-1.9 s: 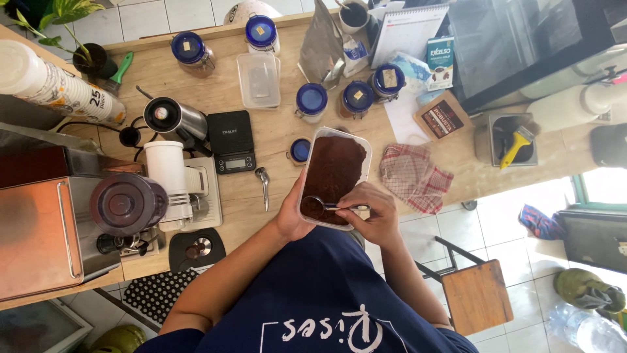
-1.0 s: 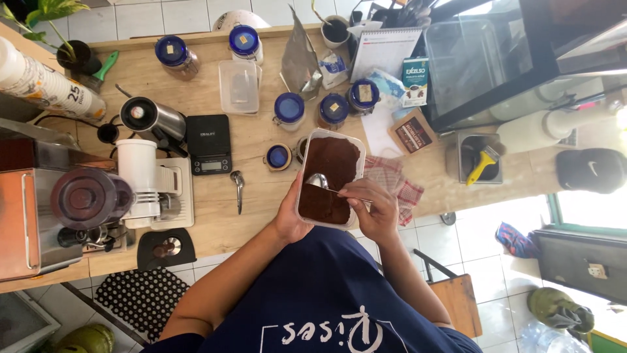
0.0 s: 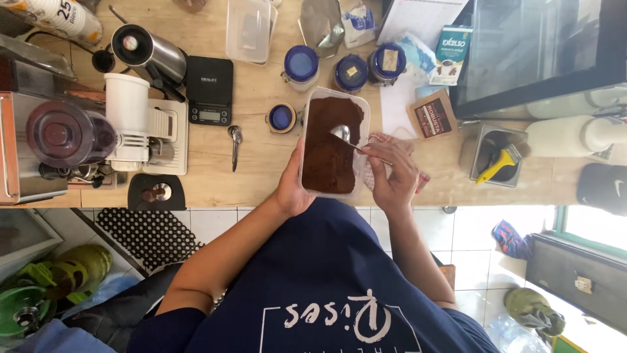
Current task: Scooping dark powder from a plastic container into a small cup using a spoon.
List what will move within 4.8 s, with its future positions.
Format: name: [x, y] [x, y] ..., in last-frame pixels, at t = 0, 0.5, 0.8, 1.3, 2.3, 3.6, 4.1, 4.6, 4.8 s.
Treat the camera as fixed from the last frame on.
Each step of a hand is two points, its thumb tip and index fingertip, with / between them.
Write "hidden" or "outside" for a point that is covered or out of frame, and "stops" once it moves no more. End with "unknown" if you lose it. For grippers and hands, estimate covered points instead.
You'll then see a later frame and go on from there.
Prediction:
clear plastic container of dark powder: [334, 143] [325, 128] [327, 128] [317, 139] [279, 151] [292, 159] [335, 176] [389, 174] [405, 176]
metal measuring spoon: [350, 143] [340, 155] [345, 148] [338, 149] [335, 119] [349, 131] [417, 172] [440, 171] [452, 169]
left hand: [297, 141]/[332, 135] [291, 127]/[324, 119] [294, 127]/[327, 118] [285, 138]/[315, 131] [249, 149]/[281, 136] [261, 148]/[298, 149] [306, 155]/[344, 166] [355, 167]/[389, 170] [374, 169]/[406, 172]
right hand: [370, 157]/[363, 152] [364, 155]/[354, 153] [371, 147]/[360, 145] [365, 147]/[354, 142] [340, 123]/[335, 119] [359, 145]/[355, 135] [429, 198]/[426, 184] [442, 187]/[440, 180] [449, 182]/[448, 175]

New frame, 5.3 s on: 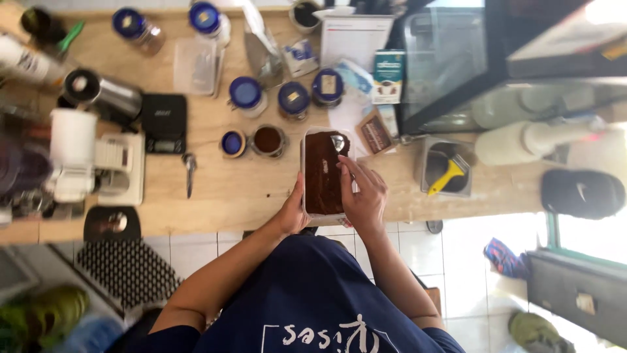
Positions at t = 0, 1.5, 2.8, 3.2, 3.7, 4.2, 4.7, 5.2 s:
clear plastic container of dark powder: [328, 174] [211, 159] [222, 133] [206, 125] [212, 134] [194, 124] [185, 123] [189, 127]
metal measuring spoon: [339, 151] [276, 131] [281, 126] [238, 120] [204, 111] [200, 133] [204, 147] [211, 150]
left hand: [297, 175]/[331, 171] [183, 157]/[214, 151] [194, 124]/[226, 122] [174, 117]/[210, 113] [179, 132]/[213, 128] [162, 125]/[193, 116] [151, 124]/[187, 117] [159, 126]/[193, 121]
right hand: [345, 165]/[338, 156] [294, 137]/[290, 130] [295, 139]/[285, 131] [245, 146]/[251, 137] [209, 125]/[207, 123] [211, 139]/[207, 142] [220, 146]/[212, 150] [233, 140]/[223, 149]

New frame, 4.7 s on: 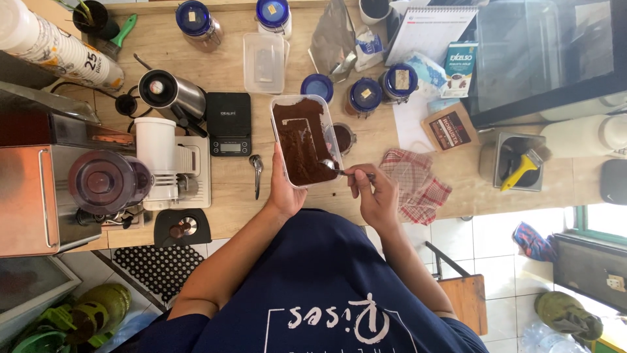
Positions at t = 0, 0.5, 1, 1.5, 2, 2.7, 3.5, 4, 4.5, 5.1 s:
clear plastic container of dark powder: [306, 141] [308, 144] [310, 146] [310, 143] [308, 142] [293, 136] [294, 138] stops
metal measuring spoon: [338, 171] [336, 170] [338, 170] [337, 168] [337, 163] [352, 150] [350, 149] [344, 152] [344, 152] [354, 138]
left hand: [273, 142]/[306, 134] [279, 144]/[310, 137] [280, 146]/[311, 137] [279, 144]/[310, 135] [278, 143]/[309, 132] [264, 140]/[288, 129] [267, 142]/[289, 128] [267, 143]/[289, 128] [267, 145]/[287, 130] [270, 143]/[294, 128]
right hand: [358, 171]/[345, 173] [363, 162]/[347, 169] [366, 161]/[350, 167] [367, 160]/[350, 164] [366, 159]/[350, 159] [384, 151]/[370, 147] [355, 158]/[353, 150] [350, 164]/[347, 156] [348, 166]/[346, 157] [369, 153]/[363, 141]

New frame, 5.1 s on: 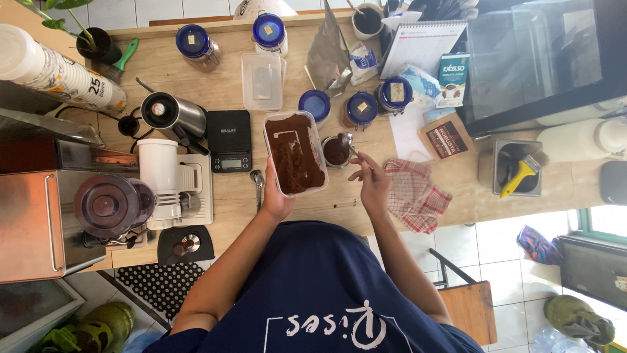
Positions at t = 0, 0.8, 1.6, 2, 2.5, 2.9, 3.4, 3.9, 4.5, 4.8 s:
metal measuring spoon: [351, 149] [320, 170] [324, 160] [307, 176] [306, 196] [312, 194] [325, 174] [325, 178] [311, 184] [305, 185]
left hand: [269, 158]/[292, 142] [273, 160]/[298, 146] [275, 163]/[300, 153] [276, 157]/[309, 152] [278, 162]/[304, 152] [277, 160]/[306, 146] [277, 157]/[306, 145] [274, 160]/[301, 146] stops
right hand: [366, 163]/[360, 151] [339, 177]/[330, 174] [343, 171]/[333, 166] [327, 185]/[318, 182] [326, 196]/[319, 198] [331, 194]/[326, 197] [342, 180]/[335, 181] [344, 175]/[336, 180] [331, 174]/[320, 180] [329, 172]/[316, 180]

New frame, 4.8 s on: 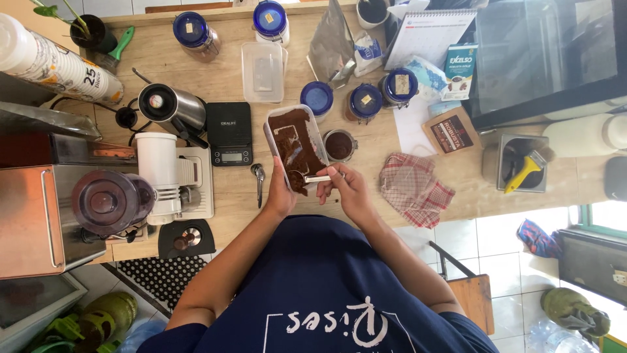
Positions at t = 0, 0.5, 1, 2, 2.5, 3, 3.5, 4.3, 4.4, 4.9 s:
clear plastic container of dark powder: [296, 149] [307, 154] [302, 154] [294, 164] [300, 164] [303, 165] [311, 170] [346, 175] [348, 175] [363, 172]
metal measuring spoon: [308, 180] [320, 170] [338, 162] [340, 146] [342, 155] [344, 158] [351, 156] [378, 167] [377, 164] [391, 154]
left hand: [274, 157]/[299, 142] [286, 159]/[311, 147] [274, 159]/[299, 148] [269, 168]/[292, 155] [273, 166]/[297, 155] [277, 169]/[300, 156] [284, 176]/[308, 161] [314, 191]/[343, 173] [325, 188]/[354, 170] [345, 186]/[374, 170]
right hand: [331, 168]/[318, 176] [346, 161]/[331, 163] [366, 157]/[351, 156] [345, 155]/[338, 150] [347, 171]/[343, 159] [352, 174]/[347, 160] [365, 168]/[358, 158] [392, 178]/[388, 174] [390, 176]/[384, 170] [388, 173]/[380, 164]

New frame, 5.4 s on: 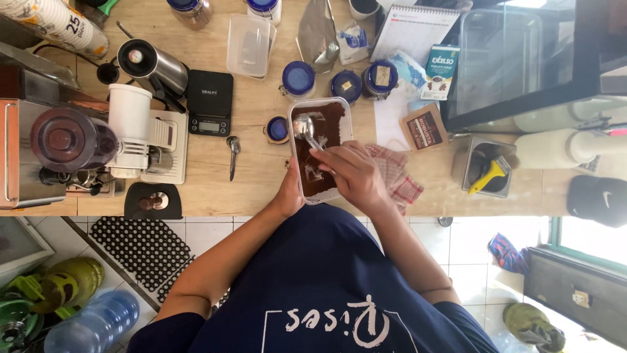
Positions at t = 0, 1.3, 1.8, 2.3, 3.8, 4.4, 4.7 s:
clear plastic container of dark powder: [321, 147] [291, 165] [310, 166] [333, 168] [318, 134] [307, 124] [306, 123]
metal measuring spoon: [311, 138] [288, 178] [307, 182] [331, 198] [347, 152] [339, 147] [338, 151]
left hand: [289, 160]/[321, 147] [258, 169]/[292, 162] [277, 169]/[308, 159] [305, 168]/[327, 153] [282, 144]/[317, 125] [278, 132]/[308, 115] [274, 129]/[306, 113]
right hand: [320, 164]/[314, 154] [301, 198]/[297, 193] [330, 203]/[321, 194] [364, 205]/[343, 199] [384, 166]/[365, 159] [366, 156]/[350, 156] [363, 149]/[346, 154]

